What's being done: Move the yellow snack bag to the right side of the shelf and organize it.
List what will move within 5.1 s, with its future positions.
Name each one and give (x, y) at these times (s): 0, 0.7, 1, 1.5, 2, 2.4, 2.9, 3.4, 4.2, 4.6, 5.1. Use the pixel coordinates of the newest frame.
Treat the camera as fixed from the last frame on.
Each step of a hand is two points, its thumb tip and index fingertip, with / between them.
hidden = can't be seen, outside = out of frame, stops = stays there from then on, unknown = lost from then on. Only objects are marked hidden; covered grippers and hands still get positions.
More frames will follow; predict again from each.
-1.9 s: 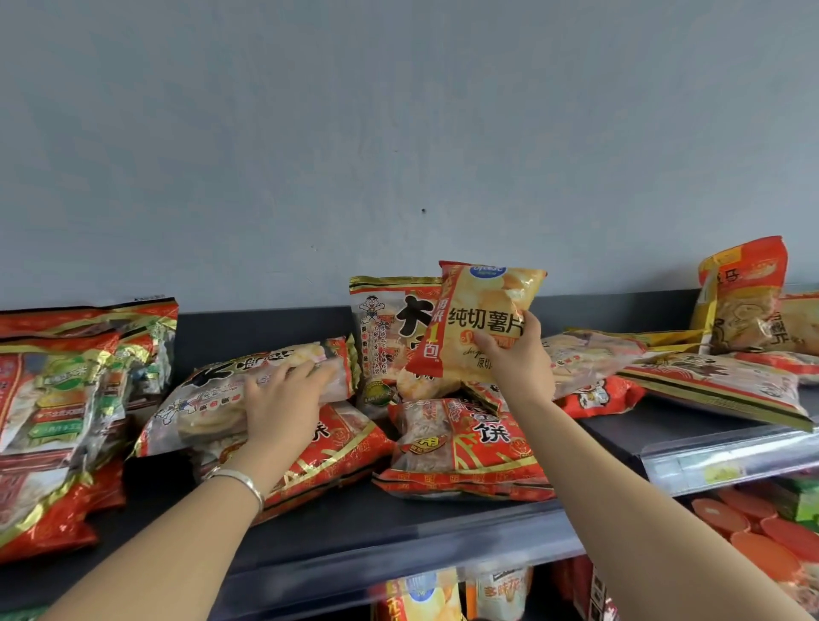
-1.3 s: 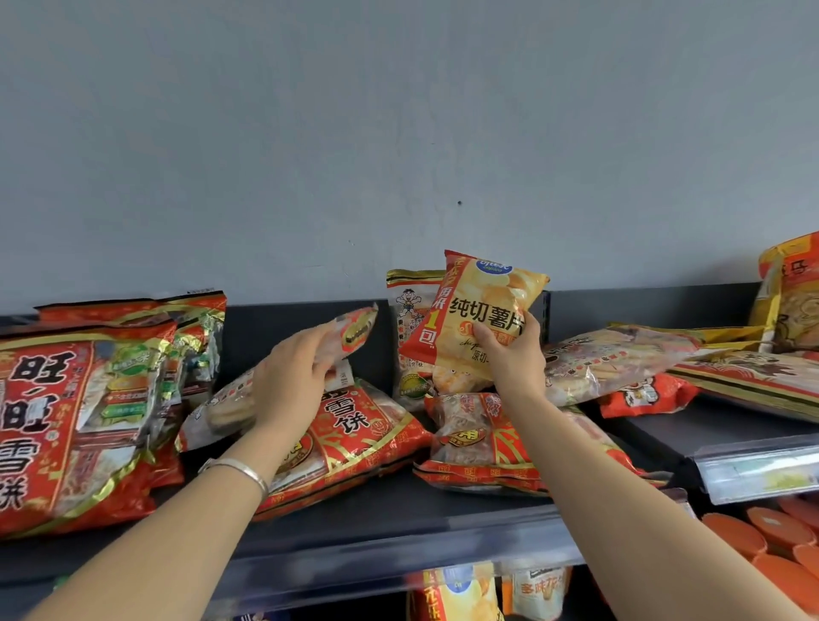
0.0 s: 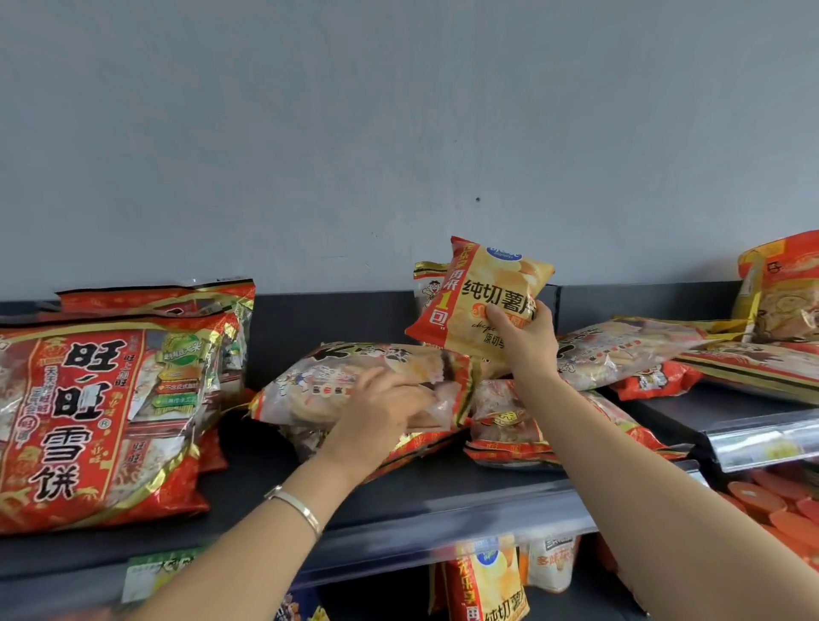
yellow potato chip bag with red stripe: (484, 302) (513, 303) (450, 301) (404, 322) (402, 323) (405, 322) (471, 276) (774, 299) (730, 348) (741, 352) (750, 342)
clear rice cracker bag: (358, 387) (453, 385) (454, 390) (454, 390) (454, 390) (454, 390) (454, 390) (454, 390) (454, 390) hidden hidden
yellow walnut pouch: hidden (322, 380) (320, 381) (315, 374) (307, 351) (310, 343) (373, 236) (712, 236) (780, 230) outside outside
left hand: (413, 407)/(435, 403) (476, 381)/(469, 362) (347, 367)/(335, 353) (298, 382)/(278, 368) (301, 350)/(250, 312) (346, 348)/(343, 353) (368, 266)/(377, 260) (634, 257)/(639, 262) (679, 253)/(672, 245) (728, 228)/(737, 218) (788, 244)/(776, 234)
right hand: (488, 303)/(520, 301) (512, 307)/(549, 284) (452, 303)/(489, 275) (411, 320)/(448, 299) (411, 321)/(445, 303) (413, 323)/(450, 303) (479, 291)/(520, 272) (765, 306)/outside (731, 364)/(727, 357) (746, 343)/(758, 350) outside

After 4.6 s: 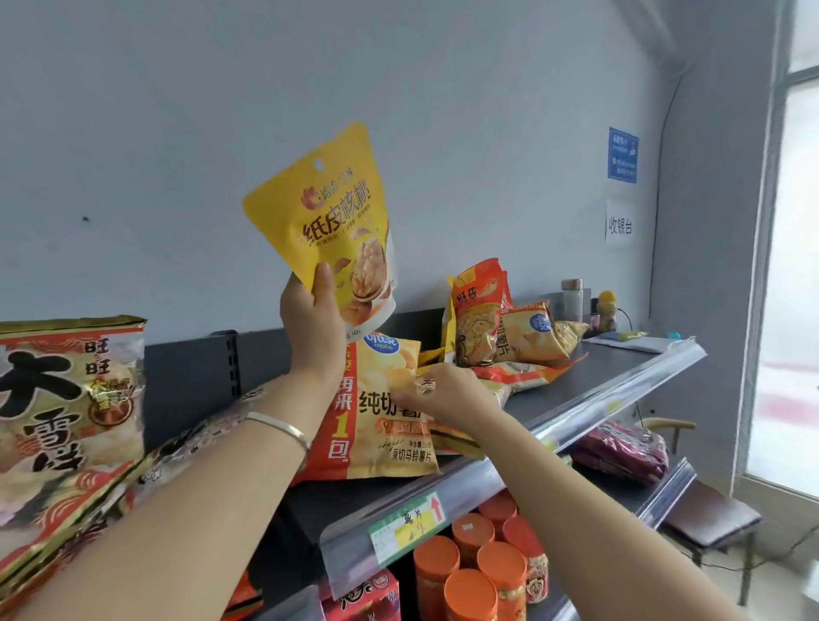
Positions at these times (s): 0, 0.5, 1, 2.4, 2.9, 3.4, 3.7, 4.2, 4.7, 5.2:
yellow potato chip bag with red stripe: (374, 410) (382, 395) (382, 395) (373, 397) (386, 390) (370, 399) (386, 394) (421, 399) (412, 397) (412, 397)
yellow walnut pouch: (333, 237) (440, 279) (460, 326) (470, 389) stops
clear rice cracker bag: (467, 416) (467, 416) (467, 416) (451, 416) (486, 403) (495, 395) (563, 348) (589, 351) (565, 358) (486, 352)
left hand: (321, 260)/(334, 248) (415, 277)/(409, 266) (460, 325)/(462, 303) (438, 412)/(427, 356) (445, 401)/(429, 339) (414, 394)/(408, 344) (418, 389)/(427, 343) (455, 405)/(448, 370) (486, 351)/(482, 358) (443, 358)/(410, 352)
right hand: (388, 393)/(414, 394) (474, 315)/(478, 309) (491, 330)/(487, 332) (442, 388)/(483, 388) (499, 387)/(506, 379) (497, 373)/(507, 343) (557, 341)/(575, 298) (586, 346)/(630, 311) (581, 349)/(596, 322) (514, 346)/(510, 326)

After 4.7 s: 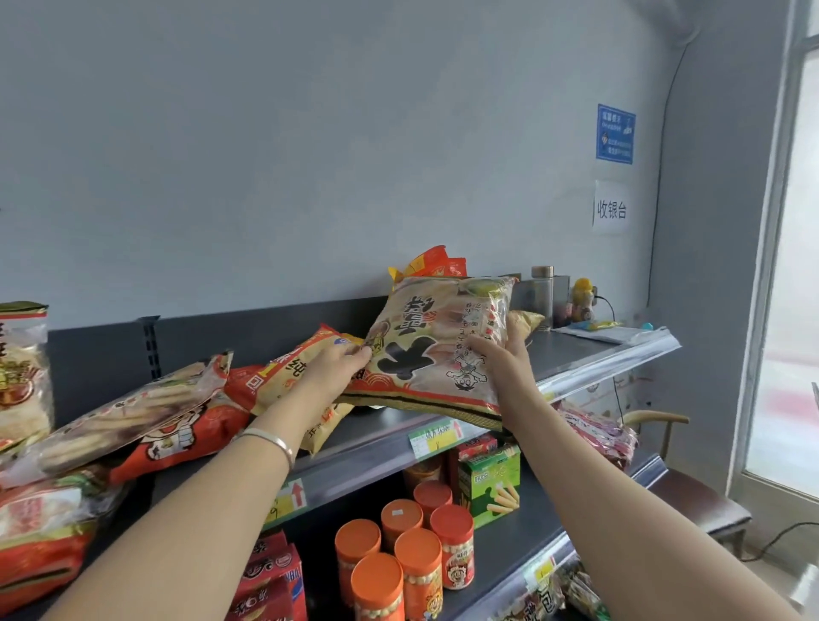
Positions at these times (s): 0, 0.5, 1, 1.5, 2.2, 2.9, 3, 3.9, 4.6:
clear rice cracker bag: (435, 348) (337, 342) (38, 318) outside outside outside outside outside outside
red rice cracker bag: (49, 538) (49, 538) (49, 538) (49, 538) (49, 538) (49, 538) (49, 538) outside outside
left hand: (369, 340)/(375, 347) (297, 347)/(277, 341) outside outside outside outside outside outside outside
right hand: (468, 340)/(497, 311) (379, 336)/(398, 315) (129, 307)/(179, 308) outside outside outside outside/(7, 471) outside/(71, 464) (43, 494)/(108, 476)

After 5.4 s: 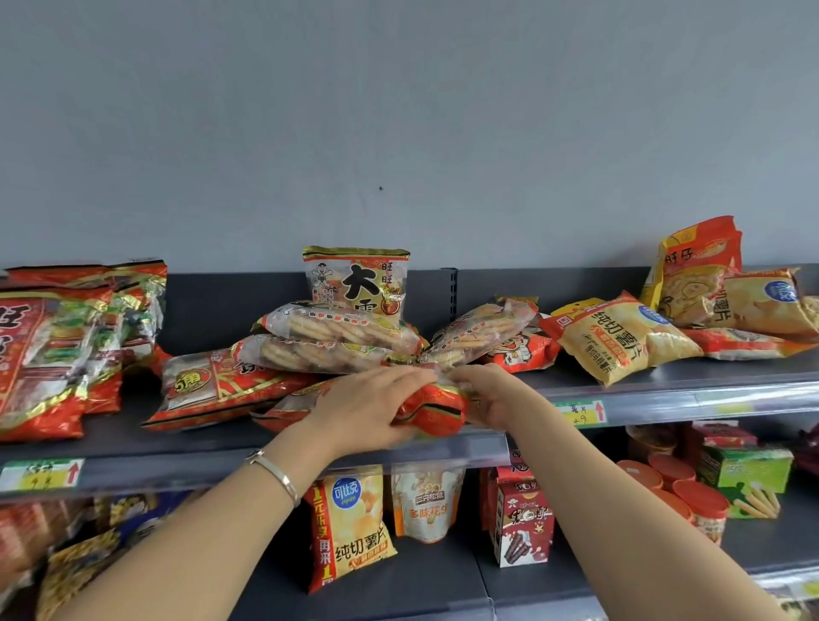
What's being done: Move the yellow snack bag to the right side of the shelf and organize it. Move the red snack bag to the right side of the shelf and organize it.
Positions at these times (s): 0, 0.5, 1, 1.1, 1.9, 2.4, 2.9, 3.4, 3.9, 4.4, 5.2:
red rice cracker bag: (371, 403) (381, 414) (391, 450) (388, 453) (232, 461) (200, 338) (261, 283) (269, 276) (272, 289) (282, 297) (289, 296)
yellow walnut pouch: hidden hidden hidden hidden hidden hidden (204, 350) (196, 351) (191, 355) (203, 355) (175, 291)
left hand: (427, 425)/(441, 364) (418, 413)/(436, 411) (357, 393)/(339, 387) (349, 392)/(332, 391) (180, 374)/(192, 381) (101, 304)/(142, 320) (185, 341)/(170, 353) (185, 342)/(142, 366) (182, 347)/(190, 364) (181, 353)/(189, 359) (165, 281)/(176, 287)
right hand: (443, 382)/(447, 385) (456, 373)/(500, 382) (454, 406)/(511, 379) (455, 403)/(521, 378) (293, 376)/(319, 373) (248, 273)/(265, 281) (320, 247)/(345, 260) (307, 247)/(350, 255) (310, 260)/(350, 266) (315, 265)/(355, 272) (326, 268)/(356, 277)

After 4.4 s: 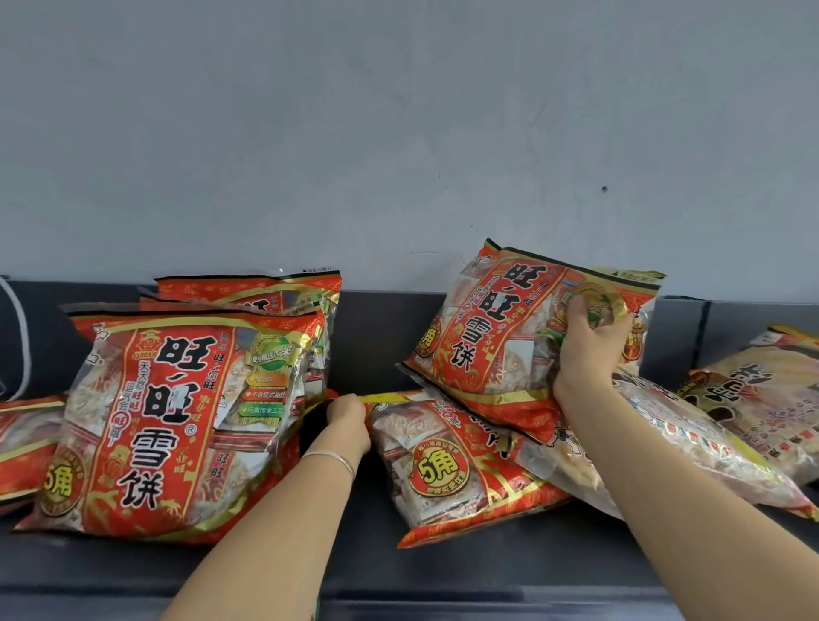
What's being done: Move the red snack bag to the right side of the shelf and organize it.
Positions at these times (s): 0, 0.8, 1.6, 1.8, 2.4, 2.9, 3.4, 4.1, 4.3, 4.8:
red rice cracker bag: (525, 337) (533, 336) (437, 357) (451, 383) (451, 383) hidden hidden hidden hidden hidden
yellow walnut pouch: (381, 399) (392, 323) (355, 268) (415, 273) outside outside outside outside outside outside
left hand: (358, 398)/(359, 403) (383, 310)/(385, 317) (315, 243)/(312, 223) (369, 242)/(374, 224) outside outside outside outside outside outside
right hand: (574, 294)/(615, 304) (596, 300)/(620, 313) (494, 319)/(563, 310) (502, 273)/(516, 252) outside outside outside outside outside outside

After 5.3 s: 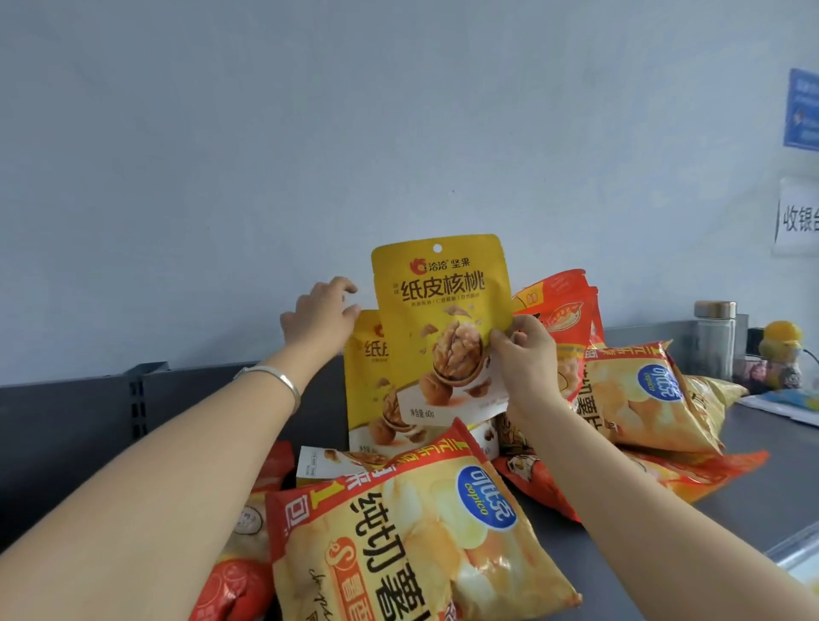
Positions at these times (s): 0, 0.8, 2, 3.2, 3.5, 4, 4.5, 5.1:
yellow potato chip bag with red stripe: (416, 538) (416, 538) (416, 538) outside outside (358, 618) stops
yellow walnut pouch: (448, 330) (415, 376) (449, 390) (435, 449) (439, 432) (515, 422) (603, 381) (603, 381)
yellow walnut pouch: (335, 462) (335, 462) (335, 462) (335, 462) (335, 462) (335, 462) (414, 482) (393, 453)
left hand: (355, 299)/(351, 284) (383, 373)/(345, 335) (400, 399)/(387, 391) (307, 586)/(300, 507) (312, 555)/(302, 509) (439, 455)/(420, 461) (427, 523)/(402, 459) (409, 409)/(389, 418)
right hand: (496, 334)/(498, 340) (490, 333)/(496, 321) (393, 437)/(427, 456) (373, 456)/(383, 512) (459, 435)/(445, 446) (475, 476)/(462, 463) (463, 469)/(448, 465) (469, 394)/(465, 401)

